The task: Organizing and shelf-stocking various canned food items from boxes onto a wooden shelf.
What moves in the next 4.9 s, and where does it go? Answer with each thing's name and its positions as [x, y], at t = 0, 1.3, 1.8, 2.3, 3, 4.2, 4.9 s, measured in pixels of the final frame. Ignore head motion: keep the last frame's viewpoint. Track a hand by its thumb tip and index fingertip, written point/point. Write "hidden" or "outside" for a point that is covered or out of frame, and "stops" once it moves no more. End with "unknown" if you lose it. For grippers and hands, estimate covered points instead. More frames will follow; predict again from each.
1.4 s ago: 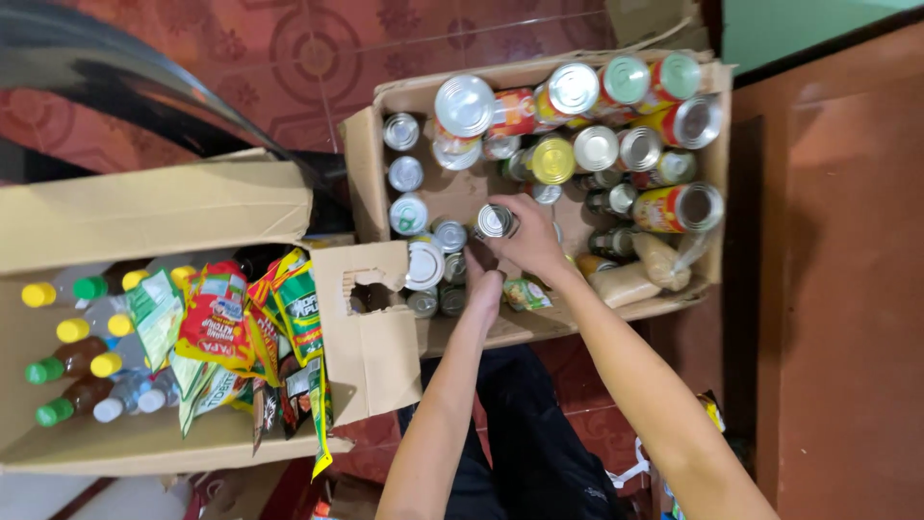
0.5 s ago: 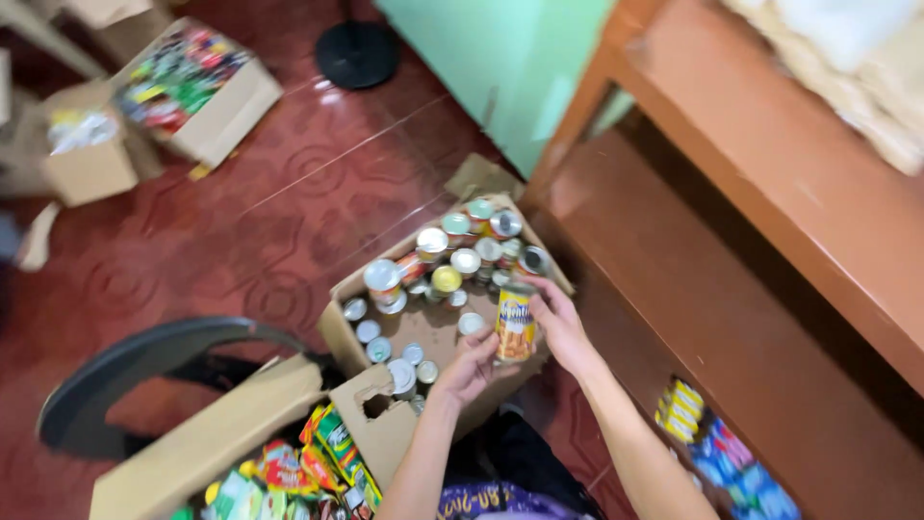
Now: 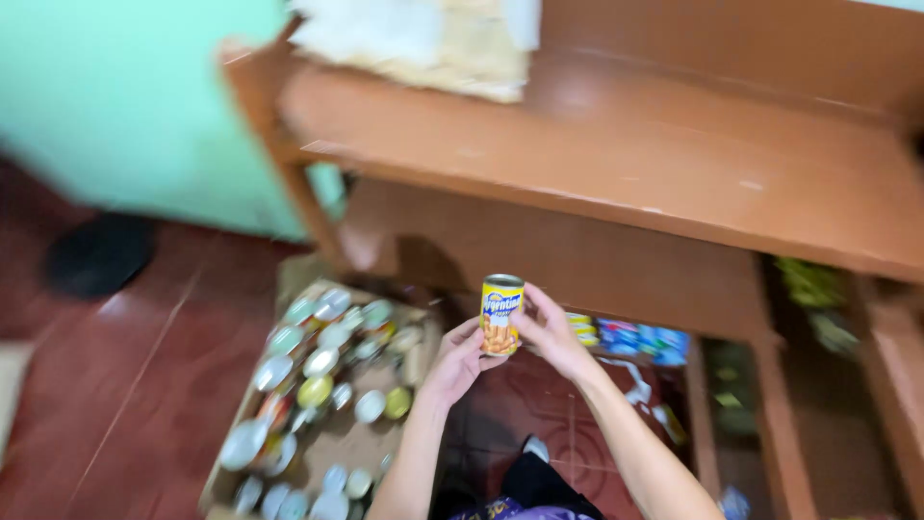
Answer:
yellow Argentina can: [501, 315] outside outside outside outside outside outside
left hand: [479, 331]/[494, 316] outside outside outside outside outside outside
right hand: [513, 308]/[504, 291] outside outside outside outside outside outside

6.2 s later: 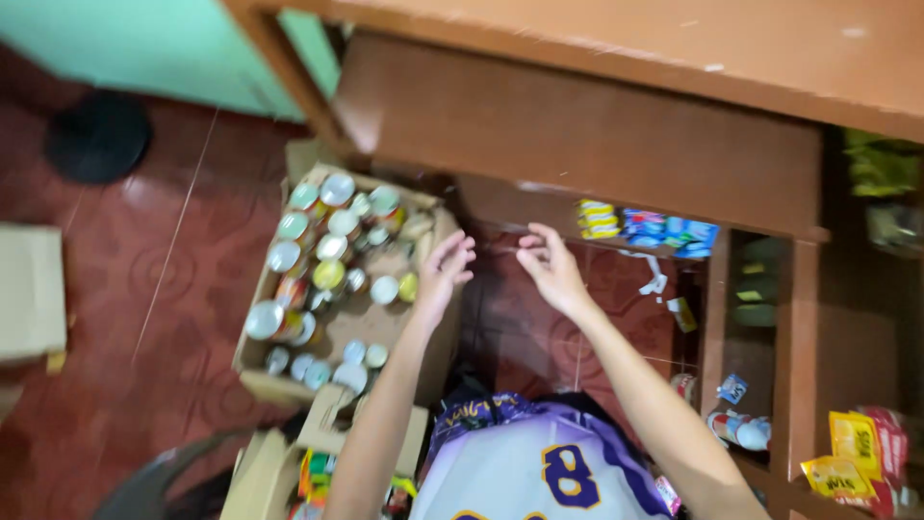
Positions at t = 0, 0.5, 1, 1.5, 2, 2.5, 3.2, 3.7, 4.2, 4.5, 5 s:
green Fresca tuna can: [354, 354] [354, 354] [354, 354] [354, 354] [354, 354] [354, 354] [319, 321] [337, 330] [316, 282] [404, 226] [628, 208]
wide blue and yellow can: [349, 380] [349, 380] [349, 380] [306, 349] [303, 323] [298, 297] [341, 298] stops
left hand: [460, 252]/[460, 234] [386, 292]/[379, 278] [361, 323]/[354, 318] [348, 336]/[333, 344] [347, 330]/[314, 335] [339, 333]/[304, 331] [343, 333]/[303, 331] [355, 336]/[315, 338] [334, 303]/[290, 279] [404, 252]/[373, 211] [626, 229]/[623, 183]
right hand: [522, 256]/[530, 228] [441, 262]/[438, 239] [359, 298]/[351, 282] [317, 357]/[285, 336] [306, 339]/[299, 308] [319, 302]/[290, 287] [320, 320]/[294, 319] [332, 338]/[294, 314] [330, 281]/[313, 260] [424, 218]/[410, 192] [658, 221]/[661, 200]

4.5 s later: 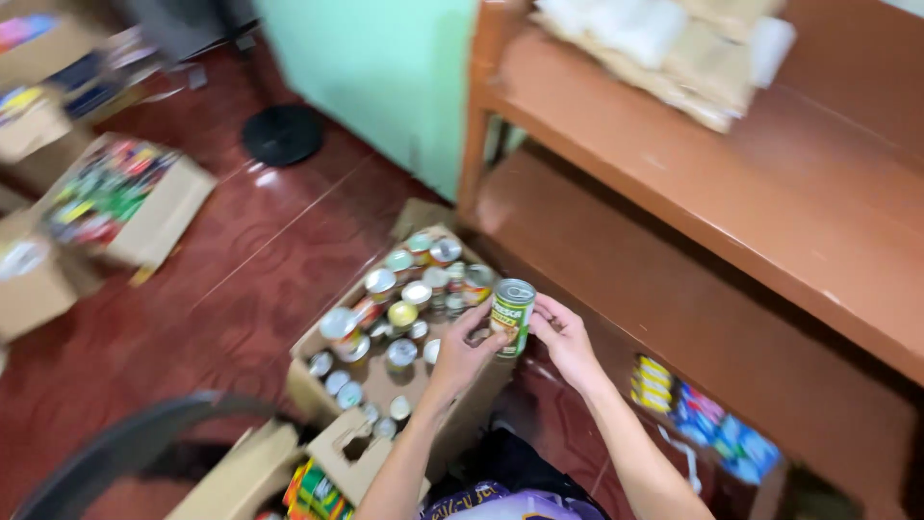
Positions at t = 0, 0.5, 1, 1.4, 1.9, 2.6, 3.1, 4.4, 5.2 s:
green Fresca tuna can: [510, 318] [713, 382] outside outside hidden hidden hidden hidden hidden
left hand: [507, 339]/[494, 297] [708, 398]/[713, 358] outside outside unknown
right hand: [530, 319]/[524, 293] [739, 403]/[744, 385] outside outside unknown

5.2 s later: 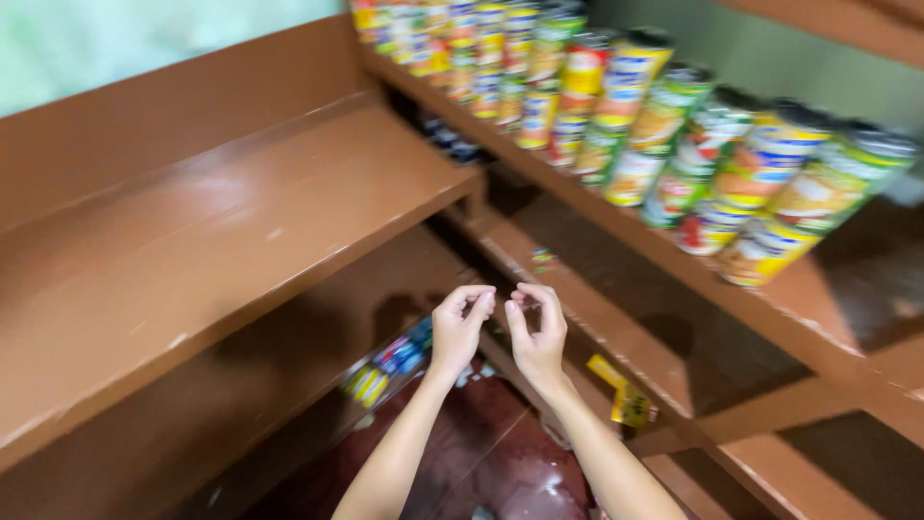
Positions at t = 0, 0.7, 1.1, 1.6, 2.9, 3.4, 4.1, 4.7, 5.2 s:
white Century tuna can: hidden hidden outside outside outside outside outside outside [365, 432]
left hand: [489, 296]/[492, 289] outside outside outside outside outside outside outside [350, 436]/[368, 420]
right hand: [511, 303]/[520, 289] outside outside outside outside outside outside outside [348, 431]/[367, 388]

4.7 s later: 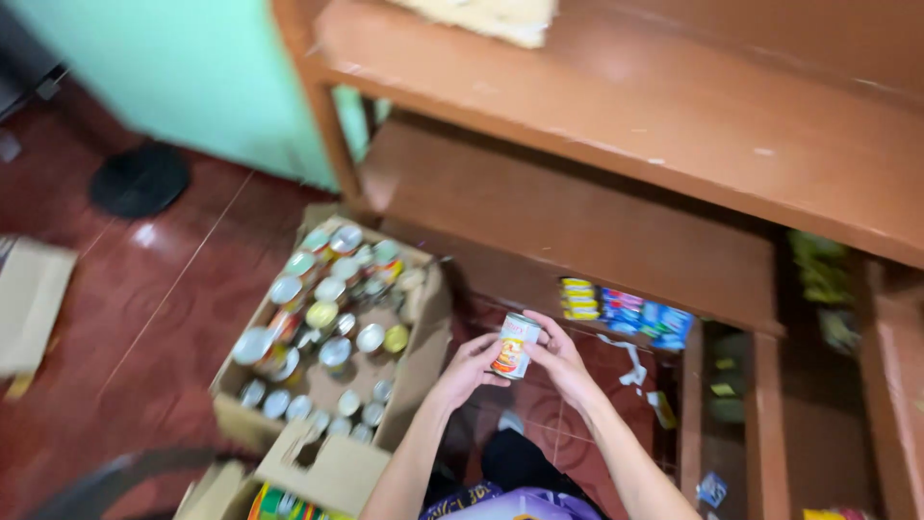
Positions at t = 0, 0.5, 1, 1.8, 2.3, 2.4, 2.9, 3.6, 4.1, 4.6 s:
white Century tuna can: [514, 347] [697, 384] [906, 478] outside outside outside outside outside outside outside
left hand: [499, 342]/[512, 339] [677, 371]/[688, 374] [882, 455]/[891, 467] outside outside outside outside outside outside outside
right hand: [526, 344]/[523, 313] [686, 367]/[719, 356] outside outside outside outside outside outside outside outside

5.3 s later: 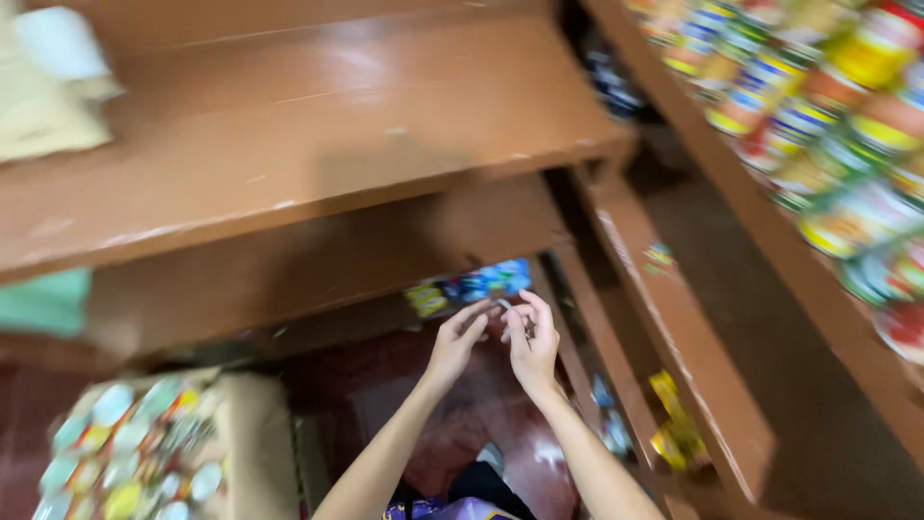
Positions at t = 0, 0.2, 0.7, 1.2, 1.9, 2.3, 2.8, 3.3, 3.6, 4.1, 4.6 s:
green Lucky 7 sardines can: hidden hidden hidden hidden [209, 432] [209, 432] [198, 446] [159, 463] [160, 450] [228, 396] [411, 346]
left hand: [482, 318]/[488, 301] [384, 331]/[389, 312] [193, 453]/[184, 426] outside/[160, 511] [176, 496]/[169, 490] [190, 481]/[173, 473] [185, 481]/[171, 474] [103, 518]/[69, 507] outside/[76, 489] [148, 470]/[172, 432] [379, 397]/[386, 369]
right hand: [509, 313]/[520, 292] [412, 318]/[414, 299] [191, 409]/[188, 408] [171, 468]/[176, 470] [156, 485]/[148, 471] [156, 478]/[132, 460] [155, 466]/[133, 464] [71, 495]/[69, 455] [69, 470]/[66, 459] [148, 424]/[144, 398] [391, 360]/[395, 328]

